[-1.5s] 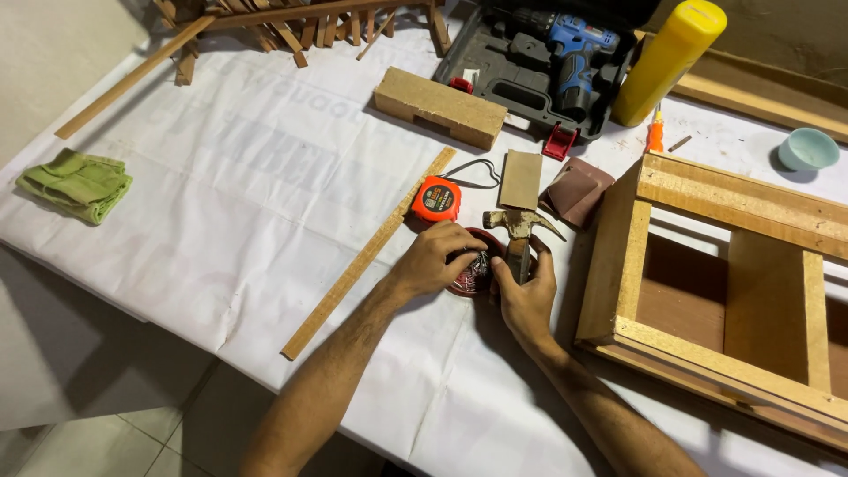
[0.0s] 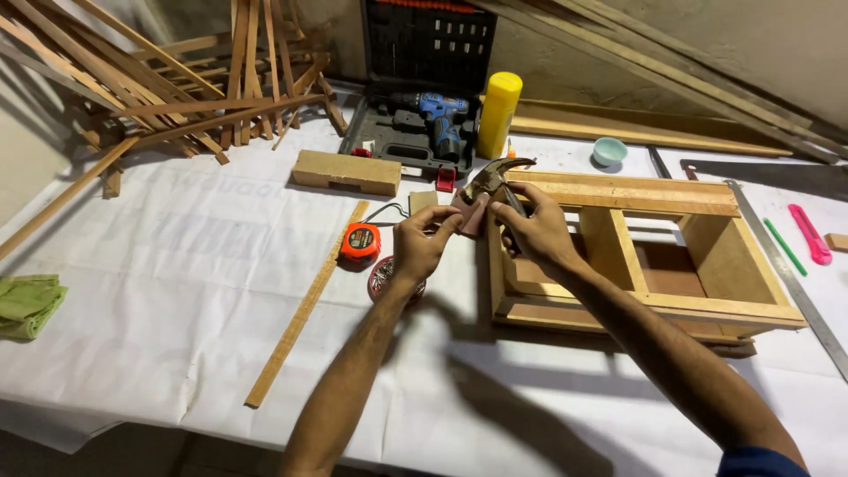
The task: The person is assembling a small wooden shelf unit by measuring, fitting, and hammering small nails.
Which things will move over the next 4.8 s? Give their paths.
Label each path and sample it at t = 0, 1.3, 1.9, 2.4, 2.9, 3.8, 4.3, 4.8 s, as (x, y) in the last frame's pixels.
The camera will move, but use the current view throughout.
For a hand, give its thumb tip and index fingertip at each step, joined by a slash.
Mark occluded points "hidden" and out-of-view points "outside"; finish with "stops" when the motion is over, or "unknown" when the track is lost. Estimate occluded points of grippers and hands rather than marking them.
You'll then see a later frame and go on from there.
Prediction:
claw hammer: (501, 196) (540, 177) (543, 169) (546, 167) (550, 166) (543, 175) (534, 175) (542, 166)
left hand: (460, 219)/(458, 212) (507, 187)/(505, 186) (509, 192)/(512, 188) (512, 193)/(512, 190) (511, 195)/(510, 192) (502, 201)/(503, 173) (509, 197)/(494, 181) (508, 193)/(494, 183)
right hand: (494, 208)/(498, 192) (539, 187)/(545, 177) (541, 182)/(542, 162) (546, 182)/(547, 161) (549, 182)/(550, 162) (544, 188)/(546, 170) (536, 189)/(532, 174) (543, 183)/(543, 155)

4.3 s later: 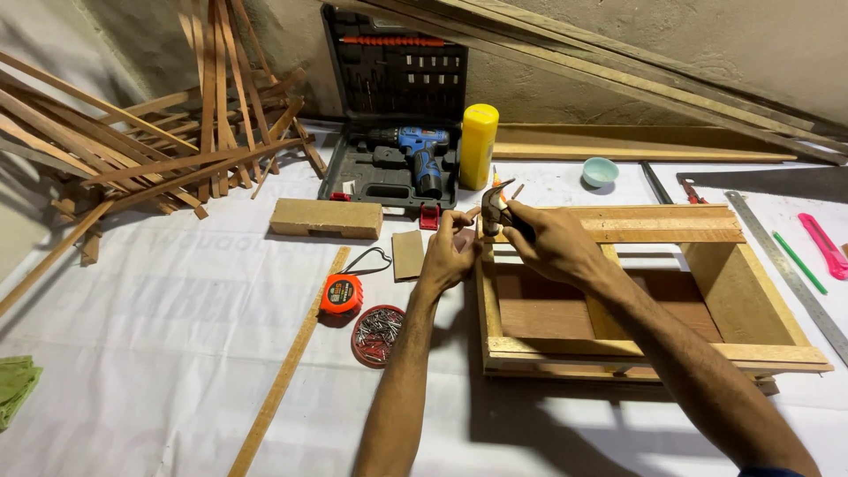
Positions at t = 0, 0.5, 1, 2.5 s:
claw hammer: (505, 216) (510, 208) (510, 211) (454, 271)
left hand: (482, 239)/(466, 222) (480, 236)/(466, 224) (482, 236)/(465, 226) (421, 279)/(422, 262)
right hand: (508, 232)/(503, 214) (513, 227)/(511, 196) (512, 227)/(514, 198) (453, 279)/(453, 259)

